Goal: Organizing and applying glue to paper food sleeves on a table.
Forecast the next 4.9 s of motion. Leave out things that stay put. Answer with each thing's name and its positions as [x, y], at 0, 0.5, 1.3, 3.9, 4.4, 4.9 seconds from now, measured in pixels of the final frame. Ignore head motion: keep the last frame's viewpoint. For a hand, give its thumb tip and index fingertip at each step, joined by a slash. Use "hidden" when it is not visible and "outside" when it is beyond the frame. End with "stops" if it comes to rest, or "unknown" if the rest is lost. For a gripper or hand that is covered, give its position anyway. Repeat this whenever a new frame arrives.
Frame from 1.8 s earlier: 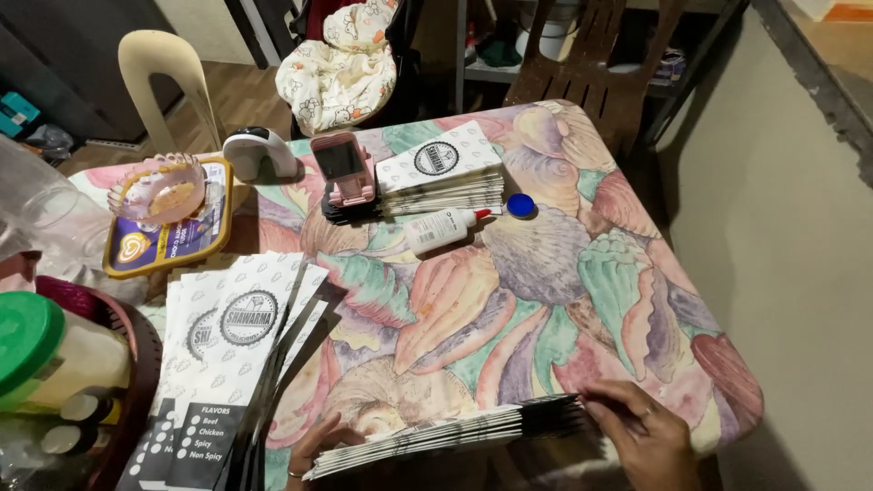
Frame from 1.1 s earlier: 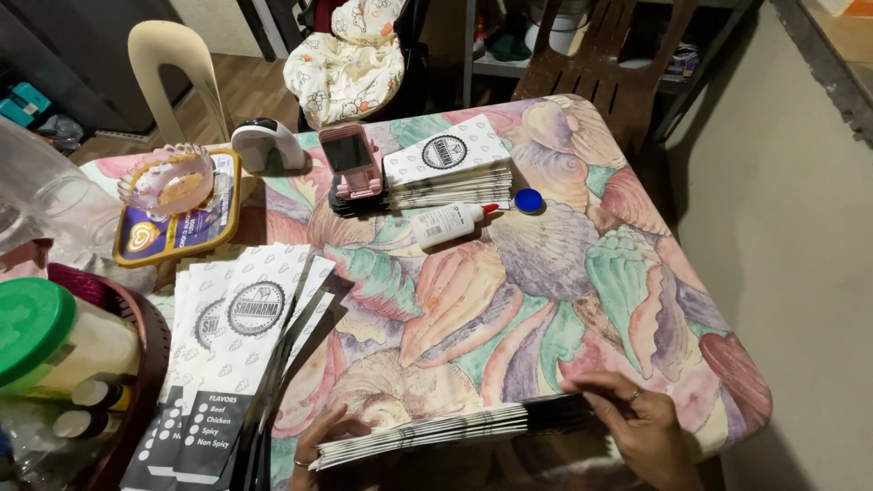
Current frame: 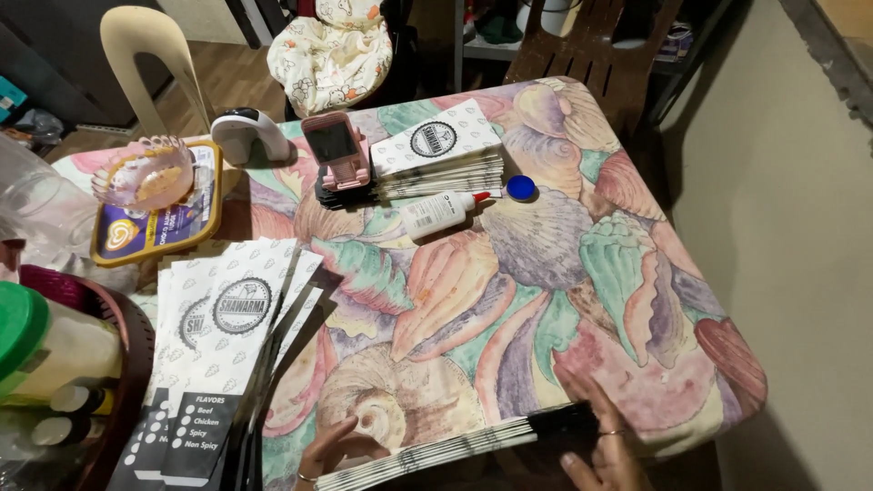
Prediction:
stack of shawarma paper sleeves: [457, 445] [459, 443] [464, 445] hidden hidden [567, 487]
right hand: [564, 458]/[577, 374] [607, 422]/[600, 418] [594, 449]/[603, 376] unknown

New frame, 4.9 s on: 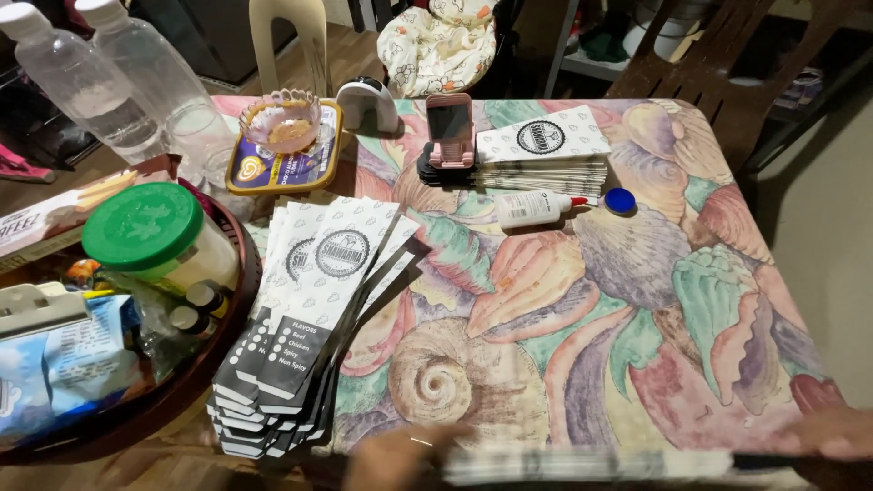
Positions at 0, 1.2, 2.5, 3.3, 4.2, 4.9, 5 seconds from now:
stack of shawarma paper sleeves: [641, 466] [703, 144] [675, 171] stops
shawarma paper sleeve: hidden [355, 284] [609, 332] [627, 335] [668, 338] [770, 339] [770, 339]
shawarma paper sleeve: hidden hidden [552, 329] [559, 334] [568, 330] [615, 335] [615, 336]
left hand: [464, 479]/[472, 429] [342, 359]/[310, 307] [604, 465]/[599, 444] [636, 461]/[631, 455] [600, 439]/[601, 425] [618, 464]/[626, 441] [625, 467]/[629, 445]
right hand: [833, 448]/[774, 441] [760, 186]/[764, 185] [636, 474]/[632, 441] [655, 473]/[657, 453] [686, 452]/[685, 431] [694, 479]/[690, 461] [666, 478]/[668, 454]

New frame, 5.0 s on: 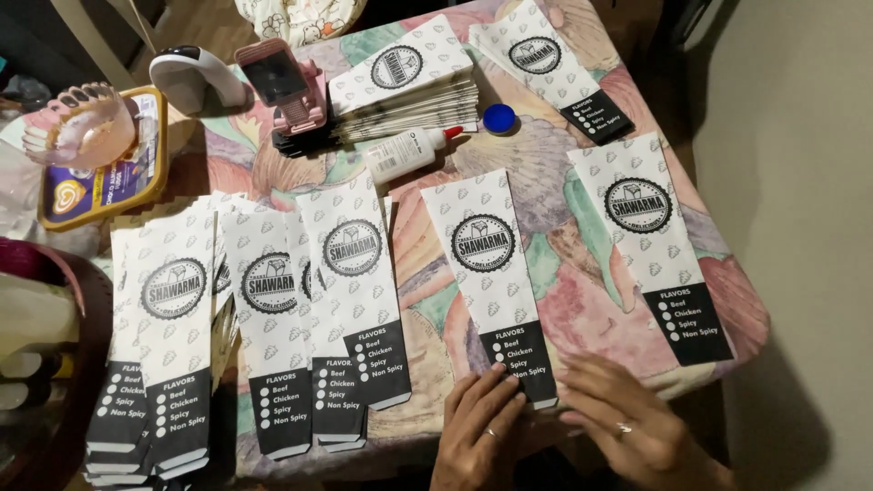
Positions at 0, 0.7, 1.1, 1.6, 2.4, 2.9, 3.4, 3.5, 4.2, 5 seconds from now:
shawarma paper sleeve: [652, 245] [652, 245] [653, 244] [683, 239] [681, 241] stops
shawarma paper sleeve: [494, 285] [493, 287] [499, 282] [610, 257] [619, 253] [613, 257] stops
shawarma paper sleeve: [360, 289] [360, 289] [360, 289] [360, 289] [360, 289] [360, 289] [474, 295] [470, 297] [471, 295] [473, 291]
left hand: [517, 423]/[522, 398] [498, 413]/[517, 390] [521, 416]/[532, 365] [632, 415]/[647, 335] [657, 421]/[661, 329] [609, 397]/[594, 343] [510, 391]/[509, 354] [507, 390]/[504, 354] [515, 424]/[498, 411] [483, 410]/[498, 377]
right hand: [567, 417]/[563, 394] [544, 395]/[545, 395] [669, 353]/[657, 338] [725, 351]/[720, 328] [722, 349]/[721, 327] [731, 354]/[730, 322] [578, 394]/[571, 374] [533, 419]/[525, 390] [524, 417]/[524, 402] [539, 392]/[527, 395]

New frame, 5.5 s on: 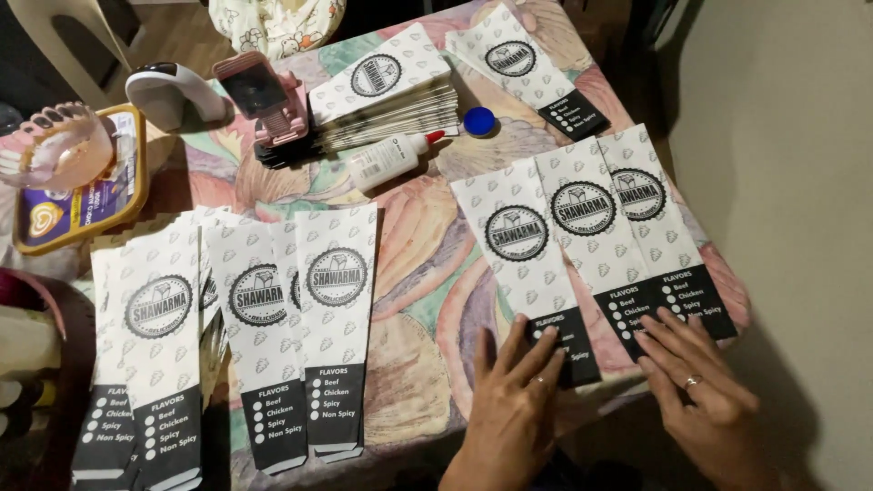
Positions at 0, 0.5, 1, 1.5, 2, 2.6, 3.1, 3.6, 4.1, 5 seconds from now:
shawarma paper sleeve: [531, 273] [545, 267] stops
shawarma paper sleeve: [337, 323] [337, 323] [420, 303] [442, 296] [444, 302] [448, 301] [487, 281] [495, 284] [483, 286] [481, 286]
shawarma paper sleeve: hidden hidden [323, 333] [323, 333] [323, 333] [323, 333] [323, 333] [323, 333] [422, 303] [426, 304]
left hand: [555, 407]/[563, 349] [545, 399]/[550, 353] [417, 388]/[411, 340] [471, 424]/[464, 398] [476, 421]/[473, 409] [448, 432]/[471, 395] [522, 419]/[518, 359] [425, 392]/[415, 362] [467, 366]/[453, 331] [470, 423]/[476, 403]
right hand: [640, 368]/[637, 338] [667, 341]/[661, 324] [669, 336]/[668, 311] [492, 426]/[487, 399] [498, 419]/[498, 409] [511, 404]/[499, 396] [587, 382]/[587, 348] [563, 387]/[559, 361] [532, 400]/[520, 373] [506, 415]/[498, 392]

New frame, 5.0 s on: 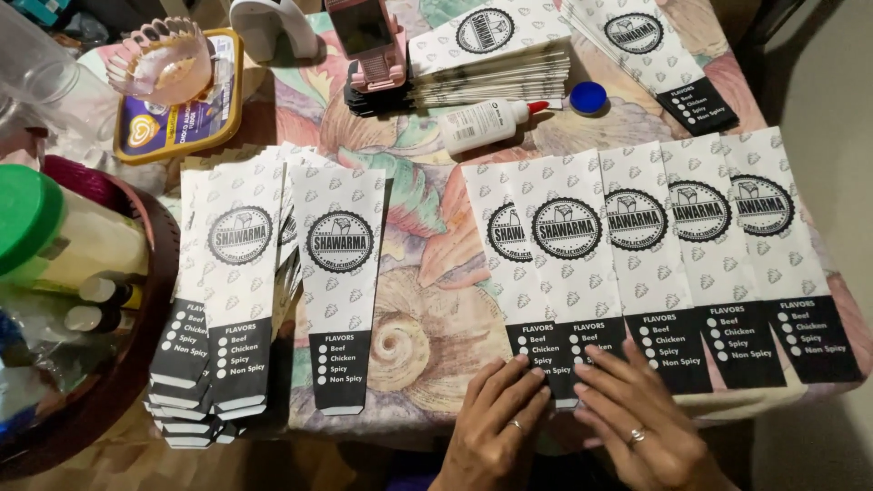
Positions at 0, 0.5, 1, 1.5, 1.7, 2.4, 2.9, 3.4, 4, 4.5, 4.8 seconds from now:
shawarma paper sleeve: [340, 286] [340, 286] [340, 286] [340, 286] [340, 286] [419, 289] [465, 288] stops
shawarma paper sleeve: [240, 280] [240, 280] [240, 280] [240, 280] [240, 280] [240, 280] [240, 280] [240, 280] [240, 280] [240, 280] [313, 279]
left hand: [542, 412]/[549, 393] [547, 392]/[544, 385] [533, 409]/[554, 379] [541, 402]/[552, 379] [541, 406]/[552, 377] [467, 367]/[456, 332] [495, 398]/[478, 378] [483, 417]/[483, 401] [452, 405]/[476, 384] [347, 369]/[331, 341] [370, 353]/[322, 318]
right hand: [573, 412]/[571, 386] [564, 402]/[565, 394] [596, 404]/[586, 383] [607, 404]/[608, 373] [611, 397]/[611, 372] [550, 418]/[539, 388] [547, 419]/[540, 386] [506, 424]/[503, 400] [511, 403]/[505, 394] [509, 403]/[506, 390] [510, 405]/[502, 386]

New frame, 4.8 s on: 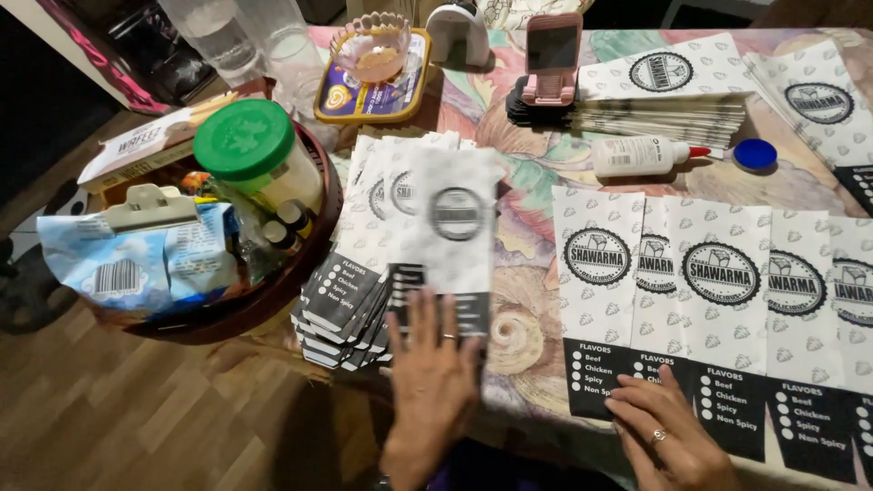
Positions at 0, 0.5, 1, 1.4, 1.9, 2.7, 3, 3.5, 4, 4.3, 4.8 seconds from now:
shawarma paper sleeve: [454, 255] [468, 245] [462, 239] [448, 232] stops
left hand: [481, 336]/[450, 291] [553, 373]/[528, 325] [510, 376]/[514, 345] [514, 376]/[512, 343] [474, 367]/[471, 331] [527, 405]/[532, 392] [527, 394]/[531, 385] [499, 393]/[490, 362] [472, 394]/[476, 370] [464, 395]/[466, 378] [434, 401]/[465, 364]
right hand: [611, 425]/[609, 405] [618, 426]/[606, 402] [542, 420]/[541, 391] [537, 420]/[539, 388] [534, 419]/[539, 386] [544, 417]/[550, 404] [552, 403]/[557, 402] [554, 413]/[534, 388] [493, 409]/[494, 379] [485, 401]/[490, 391] [493, 392]/[492, 384]

